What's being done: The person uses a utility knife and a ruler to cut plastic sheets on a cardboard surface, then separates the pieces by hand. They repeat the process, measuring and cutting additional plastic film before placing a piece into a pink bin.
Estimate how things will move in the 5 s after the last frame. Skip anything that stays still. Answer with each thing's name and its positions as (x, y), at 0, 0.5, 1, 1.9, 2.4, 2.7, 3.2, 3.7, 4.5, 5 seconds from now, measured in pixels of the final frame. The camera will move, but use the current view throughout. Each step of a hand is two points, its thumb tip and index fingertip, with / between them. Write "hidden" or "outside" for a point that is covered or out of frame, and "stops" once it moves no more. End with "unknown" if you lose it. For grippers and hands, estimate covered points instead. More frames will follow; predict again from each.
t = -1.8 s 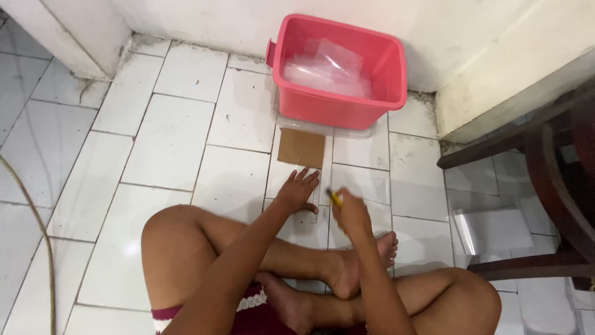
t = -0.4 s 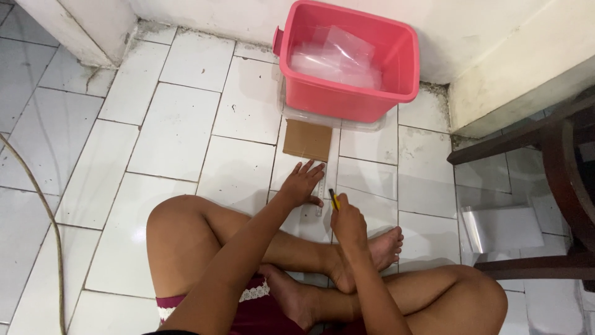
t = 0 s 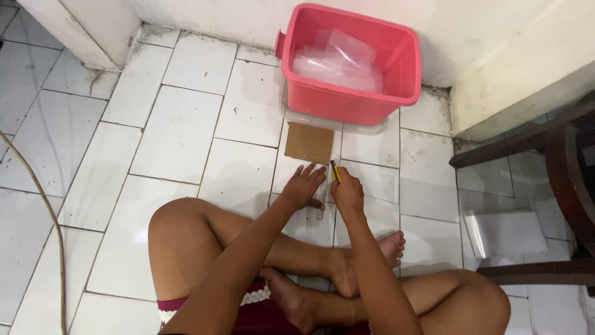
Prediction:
yellow utility knife: (337, 174) (332, 208) (339, 174) (337, 204) (348, 176) (356, 182) (367, 184) (362, 177) (362, 186) (362, 186)
small clear plastic piece: hidden hidden hidden hidden hidden (302, 186) (298, 180) (306, 162) (326, 165) (328, 167)
left hand: (324, 210)/(323, 179) (324, 209)/(323, 178) (326, 210)/(324, 179) (323, 211)/(323, 180) (324, 211)/(321, 178) (317, 195)/(316, 172) (303, 183)/(302, 180) (299, 152)/(303, 168) (292, 146)/(305, 149) (312, 165)/(306, 156)
right hand: (339, 181)/(338, 174) (338, 215)/(336, 207) (342, 181)/(341, 172) (340, 209)/(341, 198) (348, 182)/(352, 171) (354, 185)/(357, 177) (359, 195)/(371, 175) (345, 191)/(351, 172) (340, 176)/(337, 171) (345, 172)/(342, 168)

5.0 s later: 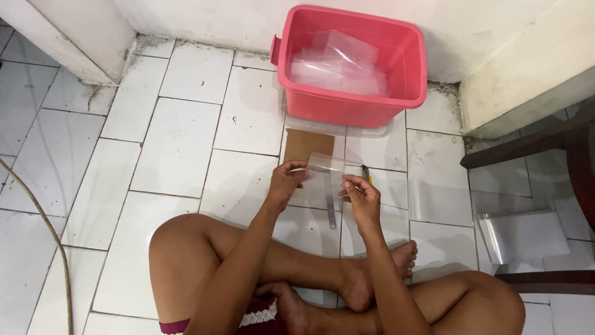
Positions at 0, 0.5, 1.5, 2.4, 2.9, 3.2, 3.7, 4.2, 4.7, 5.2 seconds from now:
small clear plastic piece: (330, 177) (325, 186) (335, 176) (334, 186) (341, 183) (341, 185) (336, 183) (327, 182) (326, 192) (335, 190)
left hand: (313, 175)/(307, 165) (316, 176)/(314, 171) (315, 179)/(314, 174) (318, 182)/(311, 185) (317, 179)/(323, 180) (321, 185)/(326, 178) (312, 173)/(312, 166) (308, 176)/(307, 170) (312, 176)/(314, 170) (299, 161)/(321, 174)
right hand: (348, 182)/(345, 177) (350, 186)/(356, 174) (359, 181)/(360, 175) (357, 185)/(361, 181) (379, 178)/(371, 172) (376, 178)/(368, 169) (372, 177)/(367, 183) (362, 182)/(358, 192) (349, 183)/(342, 184) (366, 180)/(361, 177)

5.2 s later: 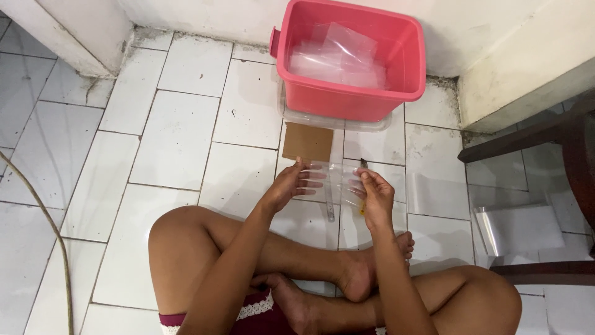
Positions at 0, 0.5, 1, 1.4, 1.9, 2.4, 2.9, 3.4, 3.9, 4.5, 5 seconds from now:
small clear plastic piece: (334, 182) (342, 180) (349, 179) (349, 178) (349, 179) (334, 183) (330, 179) (331, 178) (334, 177) stops
left hand: (298, 154)/(320, 167) (301, 174)/(302, 156) (300, 163)/(294, 148) (298, 162)/(291, 150) (294, 158)/(289, 149) (324, 179)/(322, 174) (320, 179)/(316, 172) (319, 175)/(317, 170) (319, 175)/(314, 171) (315, 171)/(311, 167) (319, 173)/(317, 169)
right hand: (364, 173)/(360, 170) (375, 173)/(371, 169) (381, 173)/(377, 169) (380, 173)/(376, 168) (380, 173)/(376, 169) (354, 176)/(355, 168) (346, 180)/(355, 162) (345, 180)/(366, 165) (340, 185)/(361, 159) (349, 181)/(364, 163) (352, 178)/(364, 162)

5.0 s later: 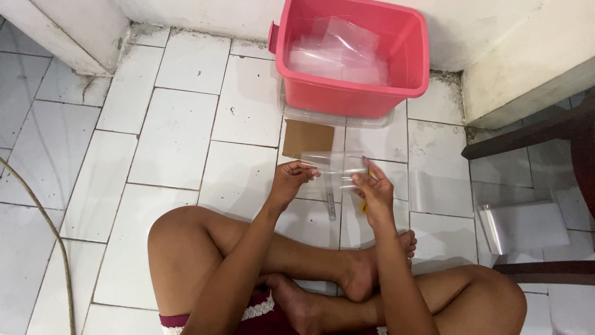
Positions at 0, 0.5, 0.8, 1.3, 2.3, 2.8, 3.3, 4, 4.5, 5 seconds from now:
yellow utility knife: (367, 179) (367, 179) (367, 179) (367, 179) (367, 179) (367, 179) (367, 179) (348, 187) (390, 194) (390, 194)
metal ruler: (330, 194) (330, 194) (330, 194) (330, 194) (330, 194) (330, 194) (316, 187) (305, 180) (301, 180) (290, 175)
small clear plastic piece: (335, 172) (341, 172) (344, 170) (361, 97) (326, 63) stops
roll of clear plastic film: (522, 227) (522, 227) (522, 227) (522, 227) (522, 227) (522, 227) (515, 230) (507, 229) stops
left hand: (319, 172)/(317, 167) (297, 161)/(293, 153) (313, 178)/(293, 149) (318, 170)/(295, 147) (321, 173)/(294, 149) (301, 199)/(279, 159) (326, 205)/(302, 165) (322, 195)/(303, 164) (316, 188)/(300, 163) (282, 184)/(287, 174)
right hand: (352, 177)/(365, 160) (363, 171)/(362, 172) (355, 173)/(359, 168) (384, 95)/(385, 96) (366, 193)/(373, 174) (350, 201)/(364, 186) (340, 200)/(355, 183) (338, 201)/(336, 182) (346, 194)/(350, 172) (333, 199)/(337, 179)

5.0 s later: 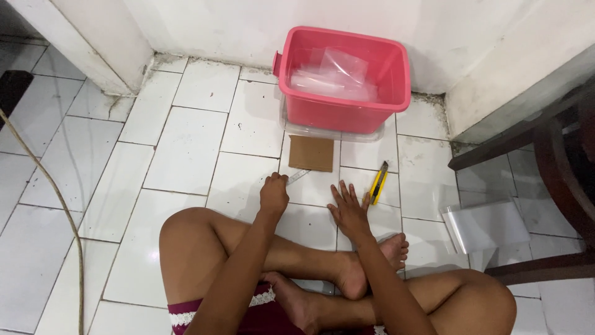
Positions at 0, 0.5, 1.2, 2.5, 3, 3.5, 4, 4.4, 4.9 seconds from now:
metal ruler: (289, 182) (271, 184) (262, 182) (271, 171) (264, 173) (263, 174) (269, 172) (268, 169) (292, 168)
roll of clear plastic film: (486, 227) (486, 227) (483, 226) (477, 224) stops
left hand: (281, 191)/(286, 182) (267, 191)/(268, 185) (319, 193)/(311, 176) (263, 178)/(263, 170) (319, 192)/(314, 174) (285, 173)/(279, 160) (263, 178)/(257, 178) (262, 182)/(254, 182) (274, 178)/(278, 173)
right hand: (328, 202)/(332, 186) (328, 203)/(332, 186) (323, 207)/(327, 188) (318, 207)/(324, 192) stops

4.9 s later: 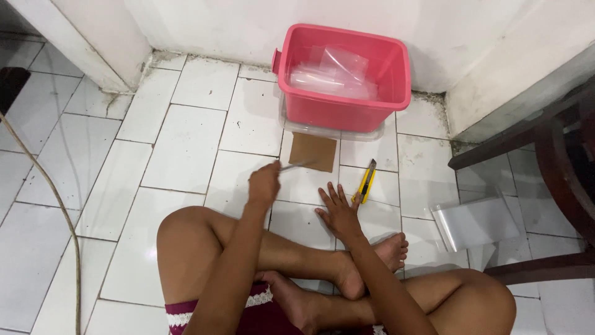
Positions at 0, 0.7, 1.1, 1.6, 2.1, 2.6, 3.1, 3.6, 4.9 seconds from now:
metal ruler: (291, 167) (305, 174) (274, 149) (290, 169) (316, 194) (327, 195) (329, 208) (331, 198) (330, 195)
left hand: (273, 177)/(277, 172) (291, 177)/(294, 180) (264, 165)/(268, 165) (287, 176)/(287, 173) (316, 203)/(314, 200) (321, 197)/(320, 197) (319, 204)/(318, 192) (319, 203)/(319, 193) (325, 203)/(327, 188)
right hand: (316, 207)/(319, 190) (316, 207)/(319, 189) (316, 206)/(320, 189) (314, 207)/(318, 189) (327, 200)/(325, 182) (325, 215)/(324, 216) (331, 226)/(336, 207) (330, 220)/(333, 201) (328, 215)/(333, 196)

